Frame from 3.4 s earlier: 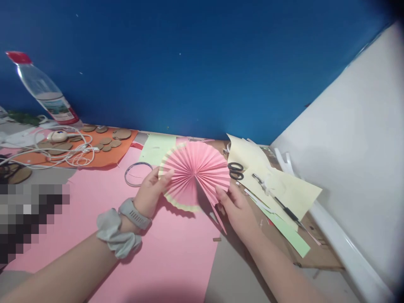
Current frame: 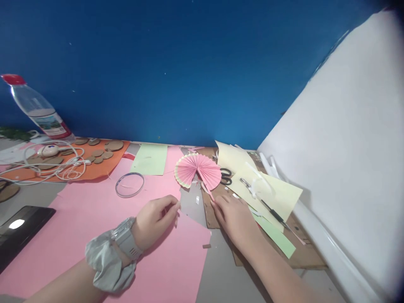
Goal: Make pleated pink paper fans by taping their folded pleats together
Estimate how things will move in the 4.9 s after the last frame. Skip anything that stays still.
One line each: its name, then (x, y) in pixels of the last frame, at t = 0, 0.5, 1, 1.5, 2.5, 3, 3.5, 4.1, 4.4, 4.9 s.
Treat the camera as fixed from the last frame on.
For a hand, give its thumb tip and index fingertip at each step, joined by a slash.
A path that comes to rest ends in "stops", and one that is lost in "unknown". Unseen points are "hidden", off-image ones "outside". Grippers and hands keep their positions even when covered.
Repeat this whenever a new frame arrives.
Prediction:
pink pleated paper fan with handle: (210, 171) (186, 178) (184, 178) (203, 202) (199, 188) (207, 216) (207, 215) (211, 199) (212, 199) (210, 210)
pink pleated paper fan with green edge: (185, 170) (167, 174) (155, 190) (164, 209) (164, 196) (170, 212) (170, 208) (175, 194) (177, 187) (175, 215)
left hand: (178, 202)/(178, 212) (157, 181)/(150, 176) (157, 180)/(156, 181) (171, 193)/(171, 187) (169, 189)/(167, 182) (179, 202)/(178, 192) (177, 200)/(176, 192) (155, 193)/(174, 189) (186, 214)/(190, 206) (164, 187)/(181, 192)
right hand: (215, 202)/(220, 212) (206, 218)/(209, 228) (227, 213)/(209, 197) (221, 204)/(213, 202) (213, 198)/(216, 204) (213, 200)/(210, 203) (214, 200)/(216, 210) (222, 190)/(218, 197) (223, 190)/(218, 195) (215, 196)/(211, 201)

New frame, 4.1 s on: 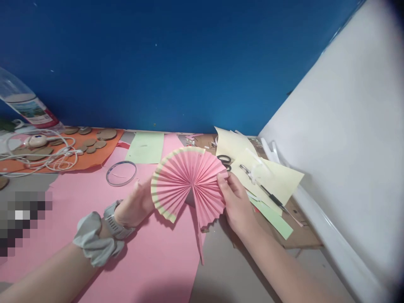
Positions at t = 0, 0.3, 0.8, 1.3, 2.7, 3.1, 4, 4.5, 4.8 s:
pink pleated paper fan with handle: (209, 185) (210, 185) (208, 196) (198, 185) (187, 196) (190, 196) (195, 187) stops
pink pleated paper fan with green edge: (170, 181) (174, 174) (172, 202) (171, 204) (180, 249) (182, 255) (180, 213) stops
left hand: (148, 180)/(169, 176) (183, 201)/(188, 193) (159, 174)/(178, 179) (174, 186)/(173, 181) (182, 215)/(191, 205) (181, 216)/(192, 207) (183, 207)/(182, 192) (183, 210)/(182, 183) (183, 211)/(182, 186)
right hand: (221, 176)/(216, 183) (222, 176)/(216, 181) (213, 182)/(210, 187) (199, 204)/(197, 186) (199, 210)/(195, 205) (207, 209)/(199, 206) (196, 203)/(194, 203) (192, 202)/(191, 203) (194, 200)/(193, 203)

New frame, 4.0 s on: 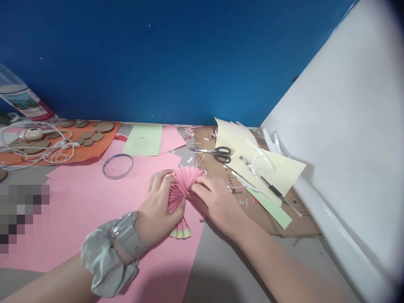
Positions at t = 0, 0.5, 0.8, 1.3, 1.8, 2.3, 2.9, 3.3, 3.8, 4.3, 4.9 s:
pink pleated paper fan with green edge: (177, 204) (178, 204) (178, 203) (178, 202) (176, 202) (177, 202) (175, 209) (172, 212) (171, 217) stops
left hand: (180, 198)/(180, 184) (181, 201)/(180, 175) stops

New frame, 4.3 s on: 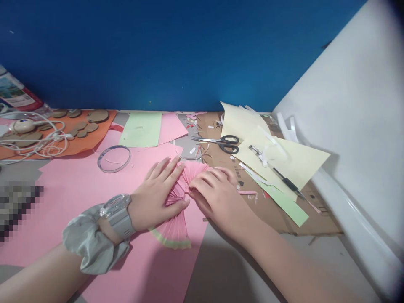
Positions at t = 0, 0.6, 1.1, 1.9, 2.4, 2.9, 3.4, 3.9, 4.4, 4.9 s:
pink pleated paper fan with handle: (196, 173) (197, 171) (197, 170) (197, 173) (199, 173) (197, 170) (198, 168) (199, 166) (201, 164) (202, 163)
right hand: (194, 190)/(193, 192) (196, 190)/(195, 190) (197, 188)/(196, 190) (193, 193)/(191, 194) (194, 194)/(192, 194) (194, 189)/(192, 193) (201, 189)/(192, 189) (205, 187)/(195, 187) (208, 186)/(198, 186) (208, 183)/(200, 184)

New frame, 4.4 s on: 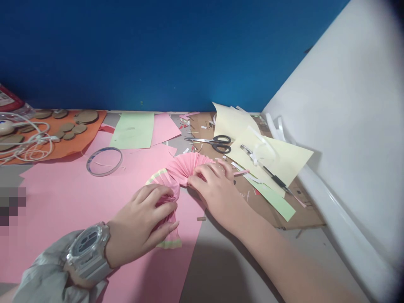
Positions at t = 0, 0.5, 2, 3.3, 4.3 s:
pink pleated paper fan with green edge: (166, 206) (166, 207) (167, 211) (183, 227) (184, 228)
left hand: (174, 219)/(178, 210) (174, 219)/(177, 210) (178, 227)/(181, 212) (184, 229)/(183, 200) (181, 226)/(183, 202)
right hand: (201, 186)/(191, 187) (202, 183)/(193, 185) (188, 188)/(192, 182) (190, 190)/(187, 192) (193, 183)/(190, 186)

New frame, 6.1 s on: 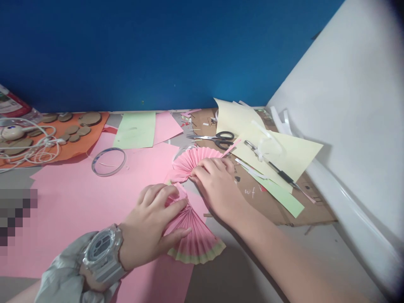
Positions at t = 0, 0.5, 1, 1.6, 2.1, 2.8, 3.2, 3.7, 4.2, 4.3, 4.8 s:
pink pleated paper fan with handle: (198, 161) (198, 160) (198, 160) (198, 160) (192, 163) (191, 163) (191, 163) (191, 162) (189, 162) (189, 161) (182, 165)
pink pleated paper fan with green edge: (189, 229) (188, 234) (188, 236) (187, 241) (188, 246) (190, 254) (189, 255) (188, 256) (186, 237) (183, 233) (166, 236)
left hand: (187, 226)/(187, 203) (184, 229)/(187, 206) (184, 231)/(188, 208) (185, 235)/(190, 213) (185, 238)/(192, 215) (187, 247)/(195, 221) (187, 247)/(194, 221) (188, 248)/(195, 222) (194, 248)/(195, 219) (187, 237)/(186, 211) (171, 197)/(168, 202)
right hand: (198, 176)/(195, 179) (198, 175)/(195, 179) (198, 175)/(195, 178) (199, 175)/(196, 178) (189, 188)/(184, 188) (193, 184)/(189, 187) (194, 183)/(190, 187) (191, 180)/(189, 184) (193, 180)/(188, 184) (195, 178)/(190, 182) (185, 189)/(180, 188)

